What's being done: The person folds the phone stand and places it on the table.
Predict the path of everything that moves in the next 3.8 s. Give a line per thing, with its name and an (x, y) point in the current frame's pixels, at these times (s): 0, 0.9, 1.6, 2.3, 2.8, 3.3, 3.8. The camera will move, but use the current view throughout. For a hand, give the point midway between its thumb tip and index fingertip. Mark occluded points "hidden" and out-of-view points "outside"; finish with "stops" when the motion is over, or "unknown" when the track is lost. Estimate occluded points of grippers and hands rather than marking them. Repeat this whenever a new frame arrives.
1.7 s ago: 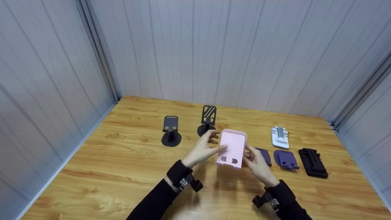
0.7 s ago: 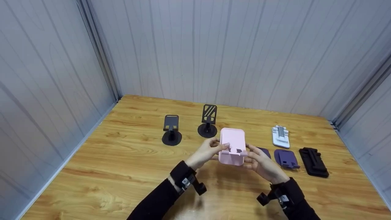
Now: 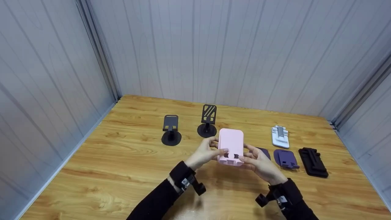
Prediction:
pink phone stand: (230, 147) (245, 138) (255, 130) stops
left hand: (224, 145) (218, 135) (212, 140) stops
right hand: (238, 149) (254, 139) (260, 128) (264, 127) (265, 125) (264, 121) (259, 120)

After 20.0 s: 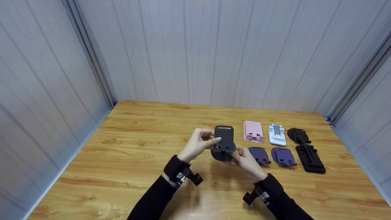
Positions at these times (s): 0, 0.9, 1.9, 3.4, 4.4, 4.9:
dark gray round-base phone stand with solid plate: (224, 143) (225, 144) (225, 145) (229, 145) (226, 149) (232, 147)
left hand: (219, 139) (216, 142) (214, 145) (223, 143) (220, 147) (219, 138)
right hand: (225, 147) (229, 143) (232, 142) (233, 142) (226, 147) (232, 144)

